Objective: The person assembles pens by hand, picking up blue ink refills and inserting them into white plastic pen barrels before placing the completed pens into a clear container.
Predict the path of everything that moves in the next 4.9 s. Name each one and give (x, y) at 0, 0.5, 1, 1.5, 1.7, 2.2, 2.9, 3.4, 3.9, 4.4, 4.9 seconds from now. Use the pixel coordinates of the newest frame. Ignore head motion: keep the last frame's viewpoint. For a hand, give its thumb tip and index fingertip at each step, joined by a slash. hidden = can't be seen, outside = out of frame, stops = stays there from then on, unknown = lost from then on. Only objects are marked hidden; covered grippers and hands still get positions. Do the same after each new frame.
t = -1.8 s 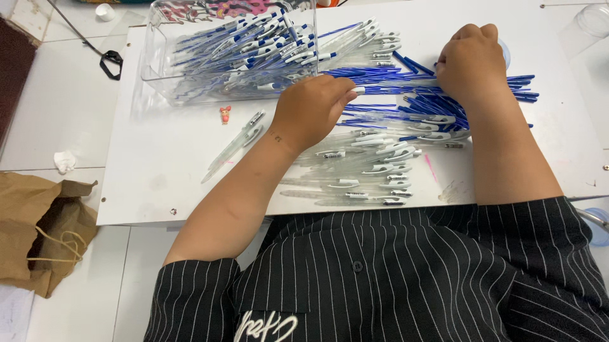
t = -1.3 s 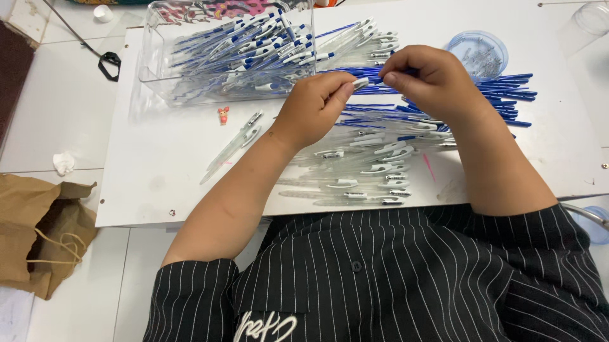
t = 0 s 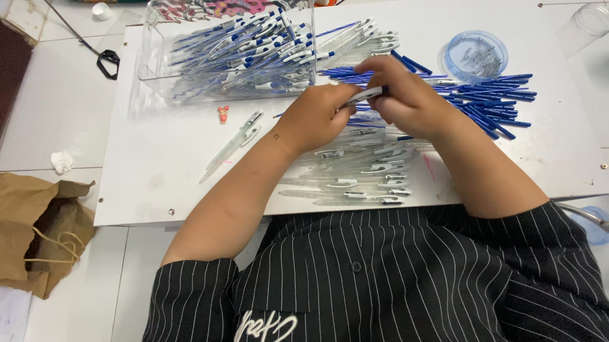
clear pen barrel with white clip: (358, 97) (358, 86) (358, 90) (360, 94) (360, 94) (358, 85) (324, 59) hidden hidden hidden hidden
clear pen barrel with white clip: hidden hidden hidden hidden hidden hidden (284, 147) (284, 147) (284, 147) (301, 108) (330, 75)
left hand: (351, 110)/(354, 109) (354, 99)/(363, 98) (356, 103)/(358, 100) (355, 105)/(357, 105) (356, 106)/(354, 108) (354, 99)/(347, 103) (326, 66)/(329, 46) (302, 56)/(305, 41) (306, 138)/(287, 134) (290, 111)/(293, 118) (326, 84)/(326, 78)
right hand: (382, 100)/(360, 73) (388, 79)/(389, 84) (387, 81)/(383, 94) (384, 77)/(392, 109) (385, 76)/(393, 111) (386, 74)/(384, 75) (414, 45)/(406, 51) (449, 25)/(449, 31) (456, 27)/(465, 47) (461, 35)/(464, 48) (473, 53)/(468, 47)

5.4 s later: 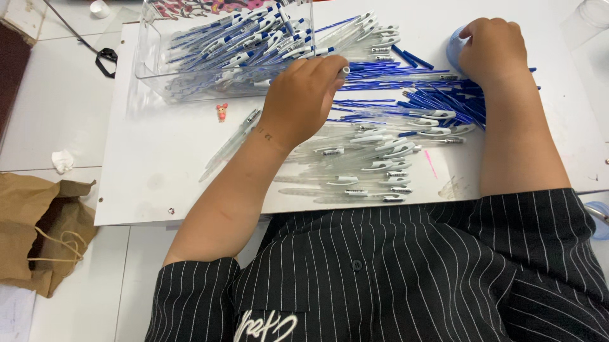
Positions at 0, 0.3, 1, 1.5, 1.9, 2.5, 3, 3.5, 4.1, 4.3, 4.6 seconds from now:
clear pen barrel with white clip: (343, 70) (343, 68) (358, 92) (360, 97) (354, 83) (339, 81) (339, 83) (339, 85) (344, 92) (342, 84) (344, 80)
left hand: (337, 81)/(343, 71) (342, 78)/(346, 69) (357, 100)/(358, 91) (360, 100)/(361, 96) (351, 90)/(347, 87) (346, 87)/(343, 79) (347, 89)/(344, 82) (348, 90)/(343, 83) (354, 98)/(350, 90) (353, 92)/(349, 83) (352, 88)/(351, 78)
right hand: (479, 43)/(462, 35) (468, 29)/(451, 33) (372, 93)/(377, 90) (363, 100)/(372, 91) (376, 96)/(371, 96) (415, 55)/(410, 55) (426, 52)/(418, 51) (424, 52)/(417, 51) (393, 74)/(380, 48) (408, 65)/(410, 62) (448, 54)/(441, 60)

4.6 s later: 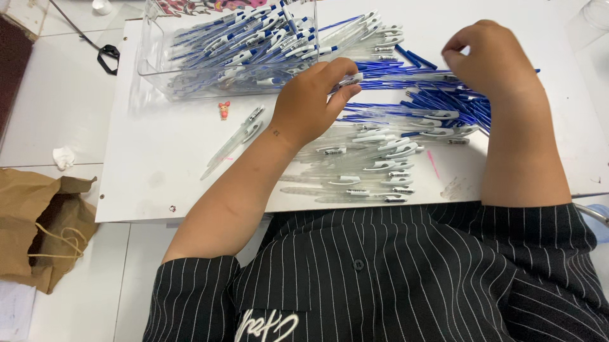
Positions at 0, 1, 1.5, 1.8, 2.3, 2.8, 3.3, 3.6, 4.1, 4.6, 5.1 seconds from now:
clear pen barrel with white clip: (347, 80) (353, 83) (356, 81) (354, 78) (356, 84) (357, 88) (359, 81) (361, 83) (360, 86) (283, 19) hidden
dark blue pen plunger: (422, 60) (422, 60) (419, 45) (405, 61) (383, 75) (379, 83) hidden hidden hidden hidden hidden
left hand: (356, 88)/(354, 78) (345, 94)/(358, 74) (350, 93)/(359, 73) (349, 88)/(357, 69) (351, 95)/(362, 69) (357, 98)/(363, 67) (355, 95)/(361, 61) (357, 97)/(363, 66) (357, 98)/(360, 66) (272, 37)/(284, 18) (271, 109)/(245, 100)
right hand: (452, 55)/(445, 60) (432, 56)/(429, 57) (438, 51)/(429, 53) (413, 58)/(404, 59) (394, 72)/(390, 66) (385, 78)/(379, 79) (389, 75)/(388, 72) (388, 69)/(386, 87) (385, 66)/(389, 97) (416, 45)/(415, 46) (476, 19)/(486, 45)

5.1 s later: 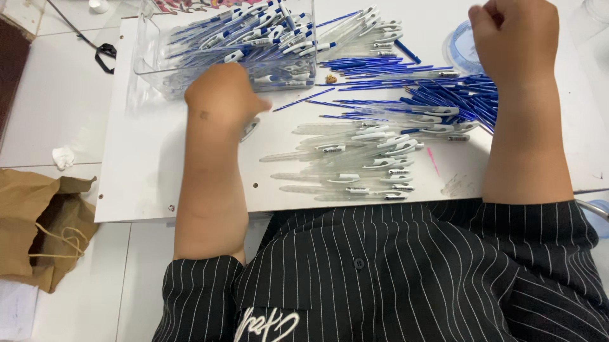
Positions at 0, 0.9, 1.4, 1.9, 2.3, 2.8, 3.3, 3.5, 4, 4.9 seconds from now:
clear pen barrel with white clip: hidden (311, 91) (360, 76) (368, 88) (366, 90) (356, 88) (352, 88) (346, 79) (343, 71) (350, 83)
thin blue ink refill: hidden hidden hidden hidden hidden (389, 81) (381, 69) (378, 63) (401, 26) (391, 68)
left hand: (272, 104)/(246, 96) (304, 99)/(295, 103) (356, 88)/(359, 76) (367, 98)/(368, 87) (367, 98)/(365, 91) (365, 98)/(357, 82) (356, 97)/(349, 84) (350, 88)/(347, 76) (348, 79)/(346, 68) (361, 91)/(356, 80)
right hand: (478, 12)/(488, 39) (481, 49)/(484, 45) (451, 20)/(446, 10) (395, 67)/(395, 61) (382, 79)/(379, 73) (378, 88)/(376, 79) (375, 83)/(379, 78) (397, 64)/(396, 66) (416, 47)/(407, 42) (374, 97)/(368, 59)

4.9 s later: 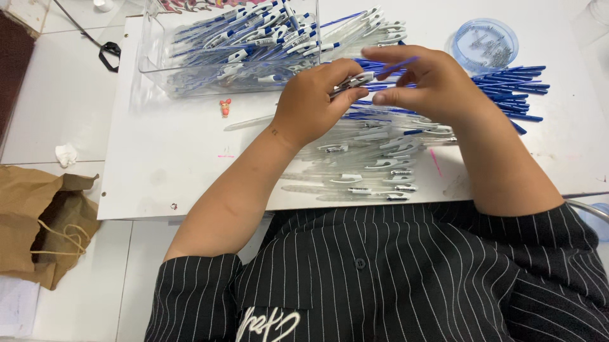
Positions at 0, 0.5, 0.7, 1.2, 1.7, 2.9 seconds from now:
dark blue pen plunger: (411, 48) (411, 48) (411, 48) (411, 48) (427, 39) (385, 75)
right hand: (377, 97)/(372, 58) (456, 68)/(450, 69) (454, 75)/(444, 67) (429, 48)/(430, 42) (445, 43)/(439, 42) (384, 79)/(382, 85)

